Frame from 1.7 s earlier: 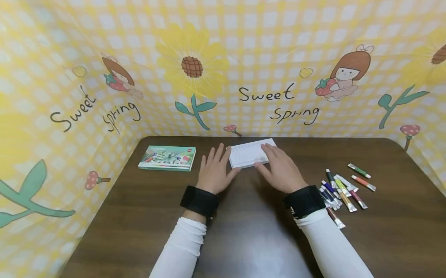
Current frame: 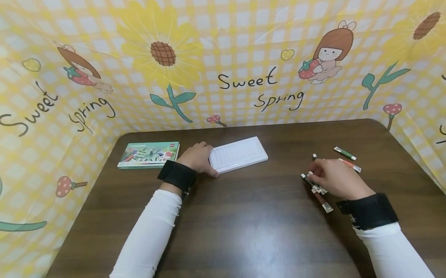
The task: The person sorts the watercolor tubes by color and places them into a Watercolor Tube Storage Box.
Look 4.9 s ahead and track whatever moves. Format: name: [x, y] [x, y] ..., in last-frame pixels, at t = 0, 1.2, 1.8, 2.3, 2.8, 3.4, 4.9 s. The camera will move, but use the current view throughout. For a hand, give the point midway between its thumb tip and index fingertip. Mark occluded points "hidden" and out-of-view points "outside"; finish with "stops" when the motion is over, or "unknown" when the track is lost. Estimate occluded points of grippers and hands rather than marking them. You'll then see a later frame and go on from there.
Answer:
white plastic slotted tray: [238, 154] [239, 183] [243, 190] stops
black paint tube: [309, 182] [304, 180] [297, 180] [295, 179] [281, 178] [270, 182] [268, 187]
left hand: [209, 162] [207, 189] [211, 193] stops
right hand: [300, 175] [298, 181] [292, 182] [290, 181] [275, 180] [261, 184] [258, 188]

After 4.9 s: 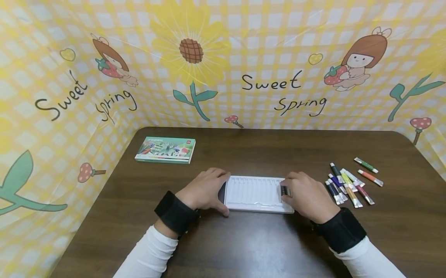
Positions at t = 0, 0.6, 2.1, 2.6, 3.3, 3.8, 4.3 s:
right hand: [273, 191] [275, 193] [333, 166] [341, 172] stops

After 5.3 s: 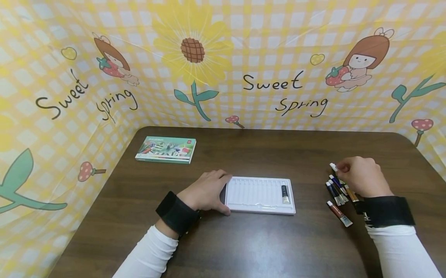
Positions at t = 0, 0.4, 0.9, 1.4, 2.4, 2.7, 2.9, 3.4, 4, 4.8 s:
white paint tube: [337, 170] [321, 171] [307, 174] [296, 179] [281, 192] stops
right hand: [329, 171] [315, 173] [300, 176] [288, 181] [272, 192] [271, 193] [273, 193] [271, 193] [271, 194] [279, 185]

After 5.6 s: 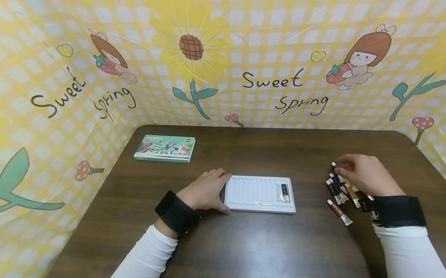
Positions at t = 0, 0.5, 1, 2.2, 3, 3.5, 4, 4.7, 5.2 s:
orange paint tube: [371, 177] [371, 177] [366, 173] [367, 174] [367, 175] [369, 176] [368, 176] [366, 171] [355, 168]
right hand: [327, 165] [353, 167] [357, 169] [359, 174] [360, 175] [362, 174] [359, 175] [358, 171] [346, 169]

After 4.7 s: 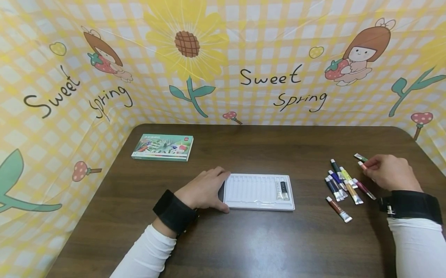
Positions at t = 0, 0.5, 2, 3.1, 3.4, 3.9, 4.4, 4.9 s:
orange paint tube: [365, 168] [354, 165] [301, 171] [274, 188] stops
right hand: [357, 168] [345, 166] [292, 173] [266, 188] stops

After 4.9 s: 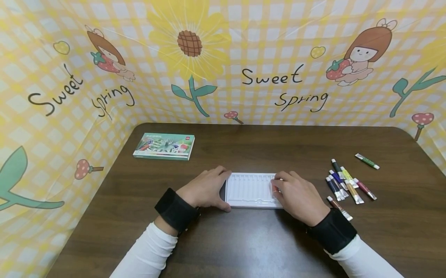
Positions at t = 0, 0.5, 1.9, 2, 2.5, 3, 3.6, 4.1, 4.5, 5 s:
crimson paint tube: [366, 190] [366, 190] [367, 190] [367, 190] [367, 183] [364, 181] [365, 180] [364, 178] [363, 178] [359, 174]
right hand: [266, 188] [265, 188] [354, 183] [353, 184] [356, 180] [355, 178] [355, 179] [353, 178] [353, 177] [348, 174]

